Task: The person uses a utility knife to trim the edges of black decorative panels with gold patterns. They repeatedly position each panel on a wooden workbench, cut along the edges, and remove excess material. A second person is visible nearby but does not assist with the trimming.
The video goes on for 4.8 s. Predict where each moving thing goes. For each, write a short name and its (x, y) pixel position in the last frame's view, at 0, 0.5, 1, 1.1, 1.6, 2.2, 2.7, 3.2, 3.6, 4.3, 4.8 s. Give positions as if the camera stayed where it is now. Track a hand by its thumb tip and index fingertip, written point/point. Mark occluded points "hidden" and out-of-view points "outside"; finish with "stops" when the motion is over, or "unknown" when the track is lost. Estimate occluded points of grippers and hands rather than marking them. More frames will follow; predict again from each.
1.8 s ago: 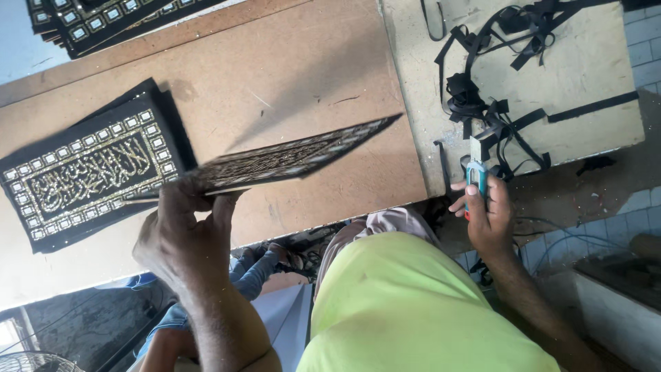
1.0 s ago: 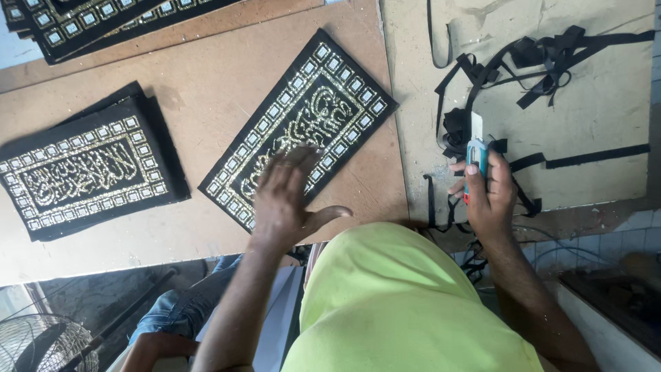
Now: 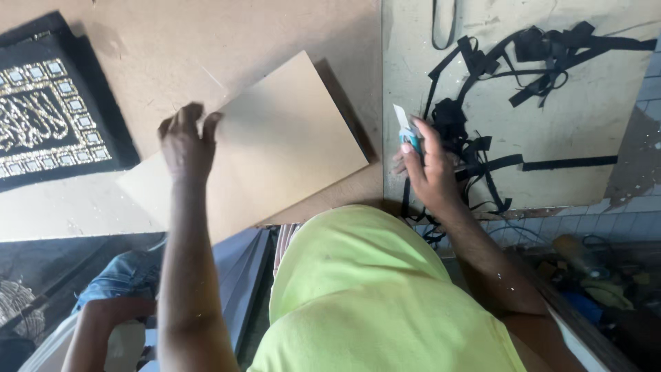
teal utility knife: (408, 134) (302, 77) (321, 110) (339, 155) (418, 148) (469, 142) (466, 136) (459, 120) (438, 104) (344, 148) (202, 229)
black panel with gold calligraphy: (248, 150) (216, 147) (220, 149) (220, 153) (242, 147) (247, 184) outside outside outside hidden hidden
black panel with gold calligraphy: (36, 119) (36, 119) (36, 119) (36, 119) (36, 119) (36, 119) (36, 119) (30, 118) (140, 93) (240, 95) (233, 109)
left hand: (216, 110)/(194, 103) (295, 145)/(271, 79) (297, 148)/(274, 81) (297, 149)/(274, 80) (303, 132)/(254, 74) (243, 145)/(229, 119) outside (143, 119)/(77, 112) (257, 165)/(218, 126) (214, 218)/(193, 219) (202, 220)/(208, 216)
right hand: (406, 147)/(410, 119) (308, 92)/(303, 62) (322, 120)/(316, 95) (339, 158)/(333, 134) (418, 155)/(433, 137) (457, 143)/(476, 130) (453, 134)/(463, 125) (444, 116)/(451, 112) (423, 104)/(428, 108) (338, 171)/(339, 127) (209, 237)/(192, 219)

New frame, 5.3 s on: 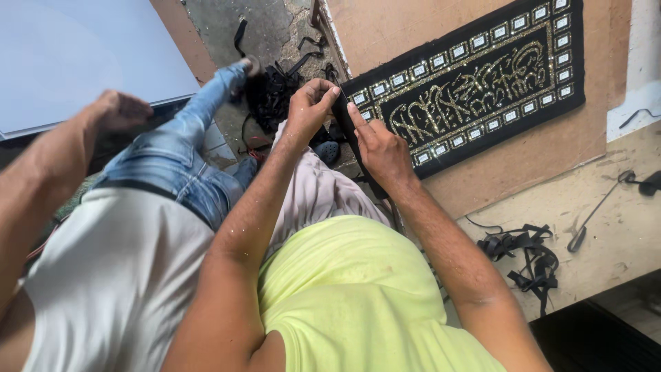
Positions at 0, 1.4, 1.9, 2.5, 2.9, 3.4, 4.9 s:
teal utility knife: (353, 112) (391, 179) (483, 207) (465, 204) (449, 177) (359, 102) (494, 259)
black panel with gold calligraphy: (465, 91) (470, 99) (505, 82) (476, 150) (437, 134) (428, 139) (462, 148)
left hand: (336, 89)/(336, 92) (308, 89)/(305, 91) (406, 166)/(398, 157) (368, 102)/(365, 97) (334, 93)/(333, 89) (330, 83)/(331, 86) (356, 128)/(336, 94)
right hand: (356, 133)/(350, 104) (398, 203)/(392, 177) (463, 222)/(489, 200) (458, 211)/(474, 194) (440, 188)/(451, 174) (361, 127)/(360, 92) (485, 269)/(500, 245)

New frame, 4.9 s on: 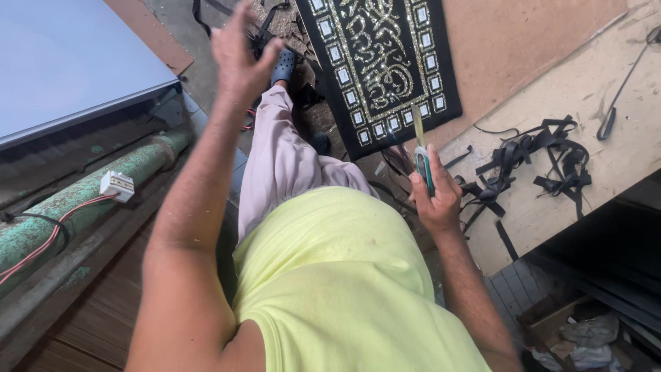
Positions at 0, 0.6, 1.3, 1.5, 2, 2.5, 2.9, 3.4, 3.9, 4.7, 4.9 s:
teal utility knife: (423, 163) (352, 89) (358, 119) (413, 208) (440, 199) (403, 150) (325, 78) (321, 77) (306, 66) (381, 100) (361, 84)
black panel with gold calligraphy: (377, 46) (381, 37) (385, 51) (385, 51) (390, 45) (410, 43) (425, 33) (410, 27) (405, 31) (425, 20) (427, 18)
black fabric strip: hidden (338, 92) (340, 100) (318, 87) hidden hidden hidden hidden hidden hidden hidden
left hand: (274, 48)/(240, 7) (330, 77)/(325, 74) (319, 77)/(318, 75) (307, 76)/(303, 69) (386, 128)/(383, 119) (313, 60)/(307, 65) (303, 63)/(305, 64) (303, 59)/(301, 61) (301, 63)/(298, 61) (336, 66)/(330, 51) (338, 71)/(335, 70)
right hand: (416, 175)/(428, 148) (356, 108)/(354, 79) (366, 140)/(363, 115) (412, 214)/(410, 193) (435, 205)/(449, 187) (400, 159)/(410, 134) (331, 100)/(325, 70) (329, 100)/(317, 72) (319, 83)/(308, 58) (386, 120)/(385, 94) (367, 101)/(362, 76)

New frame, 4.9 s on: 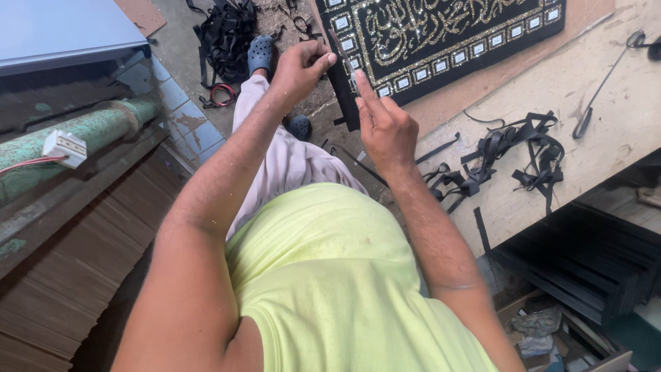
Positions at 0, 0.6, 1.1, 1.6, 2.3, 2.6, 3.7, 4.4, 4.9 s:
teal utility knife: (357, 83) (341, 75) (416, 204) (396, 127) (401, 174) (441, 98) outside (323, 3) (426, 186)
black panel with gold calligraphy: (444, 23) (452, 23) (508, 37) (508, 37) (507, 1) outside outside outside outside
left hand: (332, 59)/(329, 56) (333, 63)/(329, 61) (314, 72)/(314, 52) (361, 105)/(358, 103) (358, 101)/(343, 69) (326, 67)/(325, 38) outside outside outside
right hand: (361, 103)/(360, 74) (348, 94)/(342, 69) (416, 213)/(420, 193) (400, 153)/(403, 126) (395, 180)/(397, 151) (428, 108)/(440, 109) outside (337, 36)/(325, 0) (423, 198)/(427, 178)

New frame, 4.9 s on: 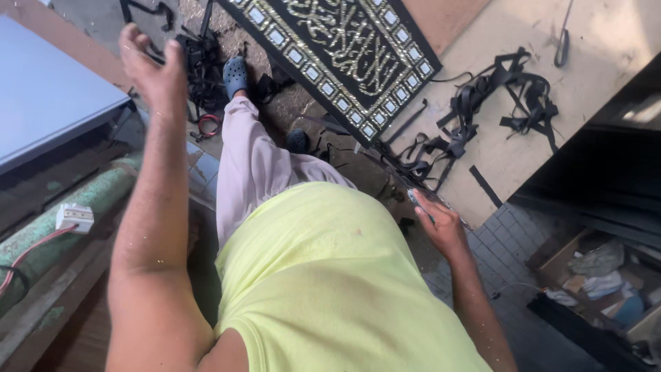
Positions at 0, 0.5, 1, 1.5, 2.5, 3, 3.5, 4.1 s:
teal utility knife: (417, 202) (445, 218) (480, 196) (492, 173) (428, 127) (386, 109) (256, 29) (215, 19)
black panel with gold calligraphy: (336, 36) (347, 7) hidden hidden hidden outside stops
black panel with gold calligraphy: hidden hidden outside outside (341, 15) (346, 29) (327, 29) (321, 34)
left hand: (173, 47)/(148, 33) (334, 44)/(336, 45) outside outside (349, 93)/(329, 45) (222, 7)/(215, 9) (216, 18)/(223, 21) (216, 18)/(220, 24)
right hand: (418, 213)/(416, 194) (439, 220)/(456, 207) (473, 195)/(491, 187) (485, 173)/(501, 164) (425, 137)/(433, 117) (382, 118)/(384, 95) (275, 54)/(253, 21) (248, 46)/(221, 17)

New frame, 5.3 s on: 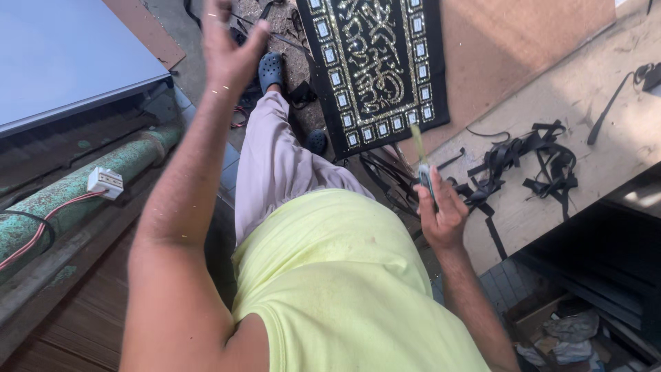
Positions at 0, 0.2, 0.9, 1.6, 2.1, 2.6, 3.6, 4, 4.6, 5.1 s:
teal utility knife: (426, 179) (409, 146) (352, 101) (440, 222) (433, 197) (353, 76) (366, 135) (431, 176) (414, 146) (392, 145)
black panel with gold calligraphy: (372, 52) (382, 49) (386, 47) (400, 59) (424, 55) (447, 51) (448, 62) (448, 62) (460, 53) (479, 58)
left hand: (255, 28)/outside (336, 66)/(327, 42) (339, 96)/(338, 92) (361, 110)/(350, 102) (335, 88)/(332, 86) (321, 64)/(322, 67) (295, 45)/(292, 50) (330, 95)/(321, 89) (374, 118)/(368, 118) (371, 124)/(367, 121)
right hand: (421, 189)/(427, 167) (405, 159)/(414, 131) (360, 123)/(351, 97) (435, 225)/(442, 207) (426, 201)/(439, 179) (357, 101)/(354, 70) (377, 154)/(369, 131) (427, 186)/(440, 167) (409, 152)/(418, 135) (403, 164)/(394, 141)

